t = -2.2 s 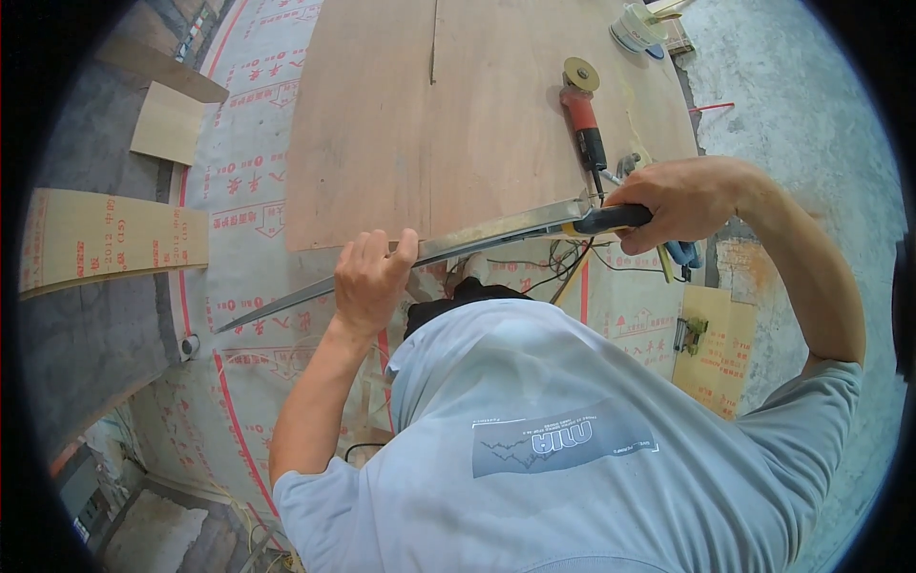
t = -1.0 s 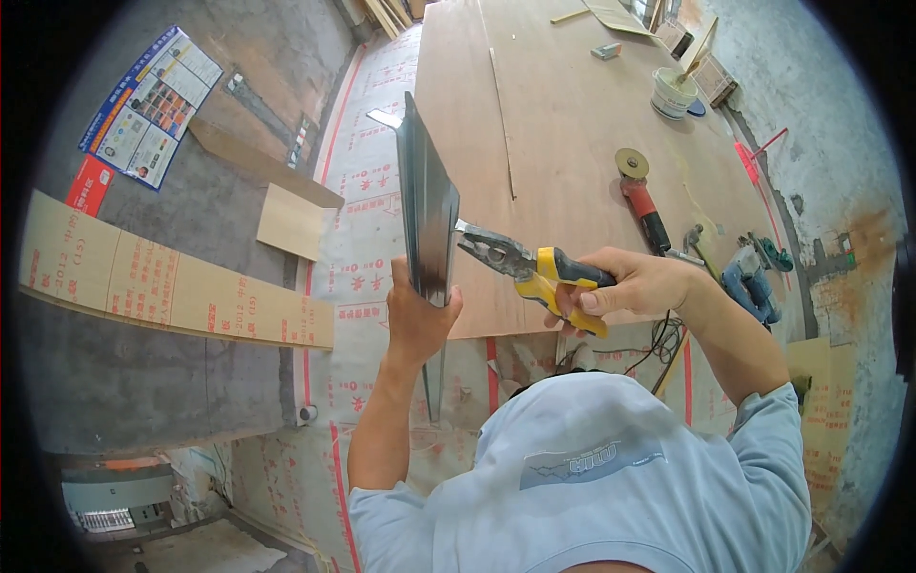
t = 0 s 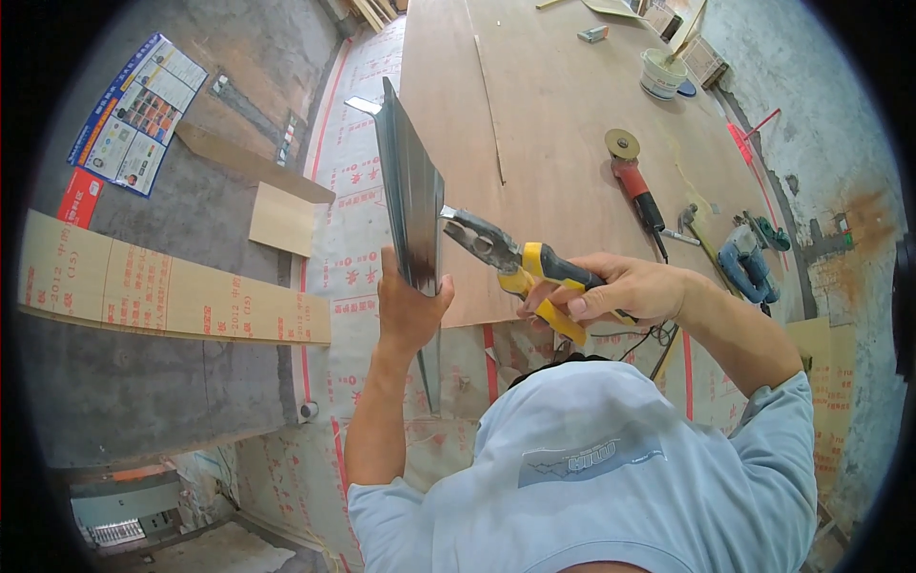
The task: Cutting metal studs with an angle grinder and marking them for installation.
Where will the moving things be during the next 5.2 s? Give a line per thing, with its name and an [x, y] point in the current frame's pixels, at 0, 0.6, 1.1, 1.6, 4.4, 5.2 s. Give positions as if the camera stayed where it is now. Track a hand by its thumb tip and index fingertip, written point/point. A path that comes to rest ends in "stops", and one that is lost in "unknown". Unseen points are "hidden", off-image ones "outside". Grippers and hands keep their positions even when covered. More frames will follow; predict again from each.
long metal stud: [418, 255] [423, 261] [420, 247] [411, 248] outside hidden
yellow-handled tin snips: [530, 266] [527, 273] [507, 252] [503, 252] hidden hidden
left hand: [448, 276]/[411, 251] [449, 279]/[417, 255] [456, 268]/[421, 233] [452, 273]/[402, 233] unknown
right hand: [566, 307]/[536, 309] [548, 309]/[551, 315] [526, 292]/[520, 298] [504, 303]/[511, 307] outside unknown

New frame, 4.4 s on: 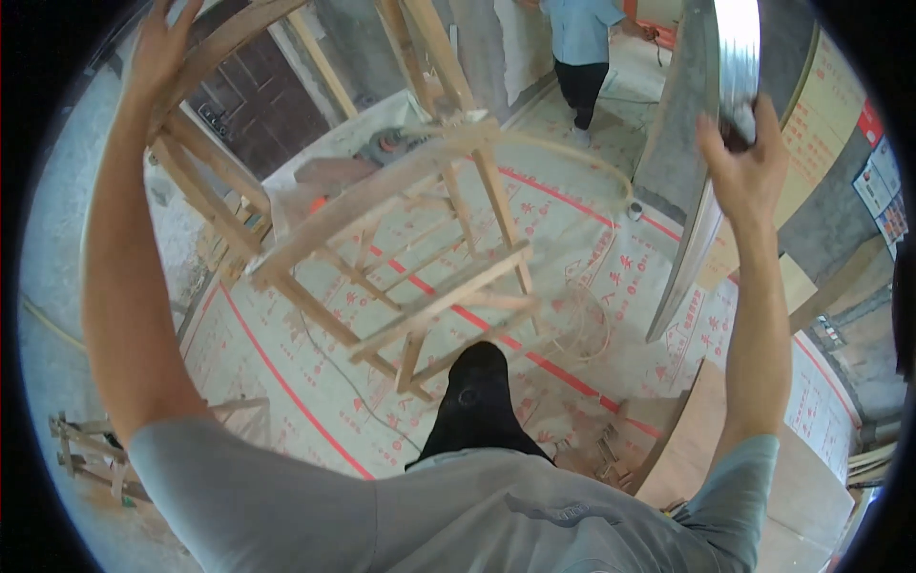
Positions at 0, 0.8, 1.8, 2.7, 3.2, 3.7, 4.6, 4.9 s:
long metal stud: [736, 129] outside outside outside outside outside outside outside
gray marker pen: [743, 120] outside outside outside hidden hidden outside outside
left hand: [198, 20]/[186, 12] [199, 84]/[227, 42] [174, 129]/[240, 78] [174, 162]/[200, 140] [174, 192]/[200, 167] outside [331, 52]/[342, 54] [331, 54]/[358, 55]
right hand: [700, 116]/[732, 111] outside outside outside outside outside outside outside

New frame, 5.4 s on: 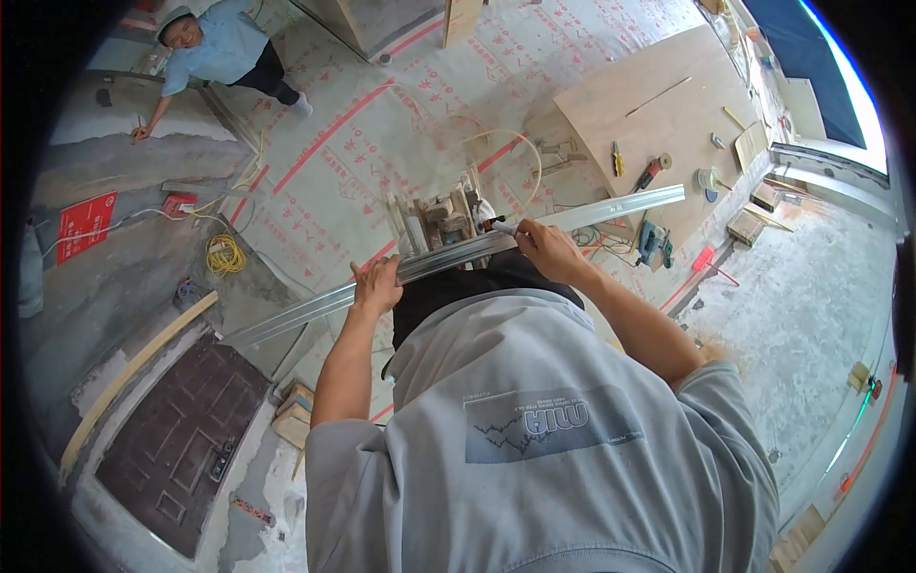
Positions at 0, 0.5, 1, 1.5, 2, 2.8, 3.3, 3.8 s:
long metal stud: [455, 255] [464, 260] [464, 260] [464, 260] [464, 260] [545, 239] [506, 235] [403, 233]
gray marker pen: [508, 229] [483, 262] [584, 160] [525, 207] [523, 181] [548, 199] [575, 230] [646, 201]
left hand: [395, 284]/[398, 261] [482, 257]/[470, 262] [411, 222]/[420, 261] [458, 223]/[467, 261] [477, 218]/[482, 248] [356, 261]/[341, 265] [323, 276]/[340, 265] [397, 210]/[406, 190]
right hand: [517, 238]/[522, 240] [494, 269]/[495, 265] [573, 184]/[563, 186] [517, 203]/[515, 210] [502, 184]/[500, 196] [540, 183]/[534, 199] [584, 205]/[581, 193] [622, 185]/[624, 173]

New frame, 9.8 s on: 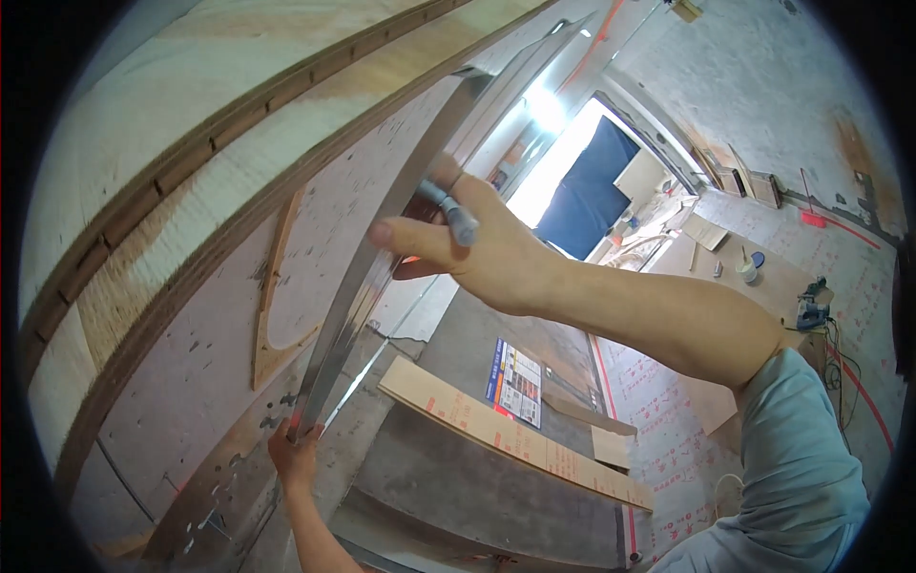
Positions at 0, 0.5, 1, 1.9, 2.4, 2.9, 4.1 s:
long metal stud: [379, 258] [379, 281] [363, 287] [393, 213] [387, 231] [387, 226] [478, 85]
gray marker pen: [449, 209] [478, 197] [471, 205] [431, 239] [476, 208] [462, 147] hidden
left hand: [321, 425]/[309, 426] [322, 425]/[309, 418] [320, 424]/[310, 423] [371, 335]/[308, 298] [370, 307]/[335, 300] [385, 324]/[343, 303] [692, 561]/[694, 558]
right hand: [368, 232]/[379, 199] [397, 214]/[397, 195] [394, 217]/[386, 197] [356, 268]/[367, 215] [391, 202]/[402, 182] [389, 167]/[408, 142] [428, 81]/[408, 120]

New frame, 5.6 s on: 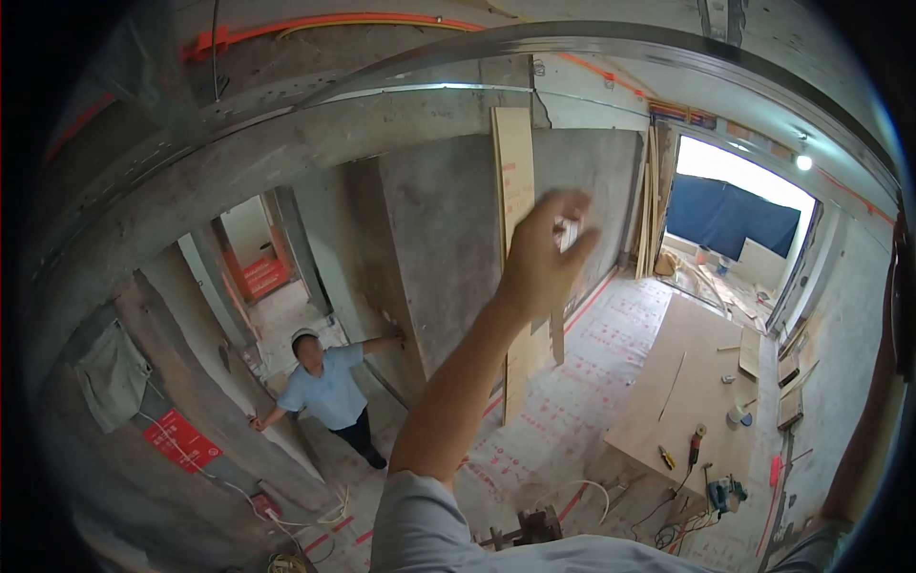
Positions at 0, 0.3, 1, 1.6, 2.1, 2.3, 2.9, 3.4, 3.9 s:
long metal stud: hidden [603, 41] [805, 107] [835, 170] [651, 454] [611, 491] [519, 544] [488, 550] [496, 564]
gray marker pen: hidden hidden hidden [894, 256] [757, 472] [694, 509] [633, 532] [537, 554] [534, 551]
left hand: [591, 246]/[586, 218] [587, 122]/[521, 57] [644, 66]/[621, 29] [615, 84]/[593, 49] [621, 467]/[617, 462] [587, 514]/[581, 512] [521, 566]/outside [497, 566]/[486, 570] outside

